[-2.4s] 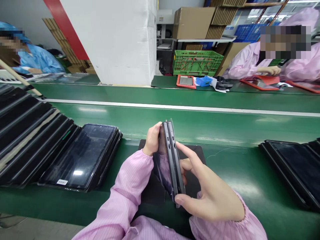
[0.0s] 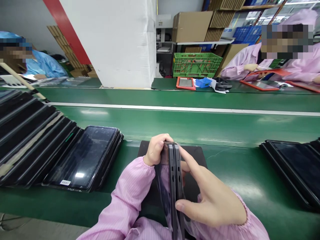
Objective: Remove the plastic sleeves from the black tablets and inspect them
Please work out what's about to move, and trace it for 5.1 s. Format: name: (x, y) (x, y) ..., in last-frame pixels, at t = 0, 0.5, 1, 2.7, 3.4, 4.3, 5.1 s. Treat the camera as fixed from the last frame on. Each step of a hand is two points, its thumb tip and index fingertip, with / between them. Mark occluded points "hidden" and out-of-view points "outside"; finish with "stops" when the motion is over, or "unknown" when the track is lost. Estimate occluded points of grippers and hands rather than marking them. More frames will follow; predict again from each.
black tablet with grey back: (167, 188) (166, 189) (169, 189) (168, 182) (178, 166) (149, 154) (150, 152)
black tablet with grey back: (179, 187) (179, 188) (182, 189) (184, 185) (203, 169) (155, 151) (157, 150)
left hand: (162, 140)/(171, 148) (161, 142)/(172, 149) (165, 143)/(174, 150) (156, 144)/(158, 142) (154, 143)/(159, 147) (130, 117)/(135, 127) (138, 118)/(139, 128)
right hand: (177, 196)/(173, 143) (174, 198)/(173, 144) (178, 204)/(176, 145) (174, 186)/(169, 147) (197, 165)/(185, 145) (163, 196)/(159, 182) (165, 185)/(161, 181)

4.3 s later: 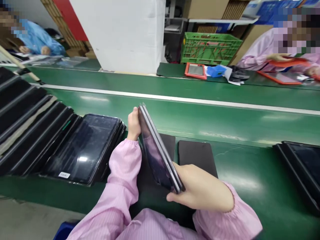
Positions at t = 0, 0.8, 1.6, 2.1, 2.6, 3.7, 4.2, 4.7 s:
black tablet with grey back: (156, 151) (158, 150) (160, 160) (157, 162) (156, 146) (168, 158) (168, 180) hidden
black tablet with grey back: (163, 148) (165, 147) (170, 158) (165, 151) (165, 141) (182, 156) (178, 179) (156, 167)
left hand: (135, 107)/(140, 118) (145, 108)/(144, 120) (146, 109)/(155, 118) (142, 112)/(157, 120) unknown
right hand: (171, 199)/(167, 183) (175, 188)/(169, 182) (164, 178)/(162, 165) (159, 161)/(157, 141) (155, 168)/(154, 142) (169, 185)/(165, 169) (189, 212)/(164, 166) (173, 162)/(168, 153)

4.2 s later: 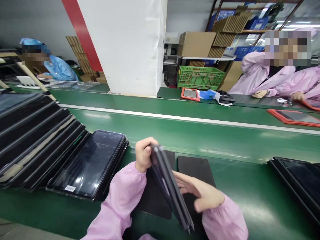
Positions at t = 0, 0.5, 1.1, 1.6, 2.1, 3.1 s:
black tablet with grey back: (167, 188) hidden hidden hidden hidden (145, 159)
black tablet with grey back: (176, 187) (158, 179) (166, 168) (168, 169) (161, 172) (202, 195)
clear plastic film: hidden (157, 180) (162, 165) (122, 183) hidden hidden
left hand: (147, 148)/(156, 151) (128, 172)/(144, 163) (157, 187)/(158, 172) (156, 186)/(158, 177) (154, 184)/(154, 176) (145, 172)/(142, 165)
right hand: (188, 223)/(164, 180) (172, 175)/(167, 167) (179, 161)/(179, 163) (121, 222)/(126, 229) (195, 178)/(195, 174) (200, 226)/(191, 212)

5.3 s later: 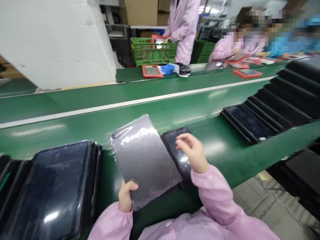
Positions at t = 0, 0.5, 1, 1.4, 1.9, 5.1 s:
black tablet with grey back: (144, 161) (153, 148) (138, 173) (148, 172) (149, 169) (260, 115)
right hand: (172, 142)/(174, 142) (164, 168)/(163, 159) (180, 168)/(172, 160) (196, 153)/(196, 151) (196, 154)/(195, 153) unknown

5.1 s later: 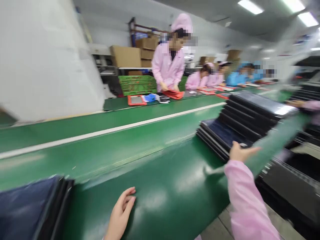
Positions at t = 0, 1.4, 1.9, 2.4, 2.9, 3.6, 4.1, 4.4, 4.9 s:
black tablet with white label: (25, 210) hidden (157, 181) (171, 167) (169, 175) (161, 182) (160, 179) stops
black tablet with white label: hidden hidden (64, 187) (18, 239) outside (116, 203) (120, 202) (122, 198) (120, 198)
clear plastic film with white label: hidden hidden hidden (24, 238) outside (116, 203) (120, 202) (122, 198) (119, 199)

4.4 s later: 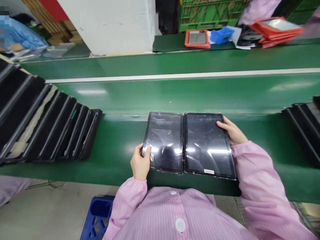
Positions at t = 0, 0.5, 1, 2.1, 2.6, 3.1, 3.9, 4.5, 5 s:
clear plastic film with white label: (164, 142) (164, 141) (162, 142) (168, 143) (166, 150) (163, 159) (155, 139) (153, 148) (156, 151)
left hand: (148, 147)/(144, 145) (144, 161)/(143, 146) (150, 168)/(147, 143) (146, 163)/(147, 141) (146, 159)/(147, 147) (146, 154)/(146, 145) (146, 155)/(144, 144) (147, 157)/(142, 141) (145, 152)/(151, 155)
right hand: (213, 122)/(210, 116) (184, 115)/(186, 107) (176, 122)/(174, 124) (191, 129)/(190, 131) unknown

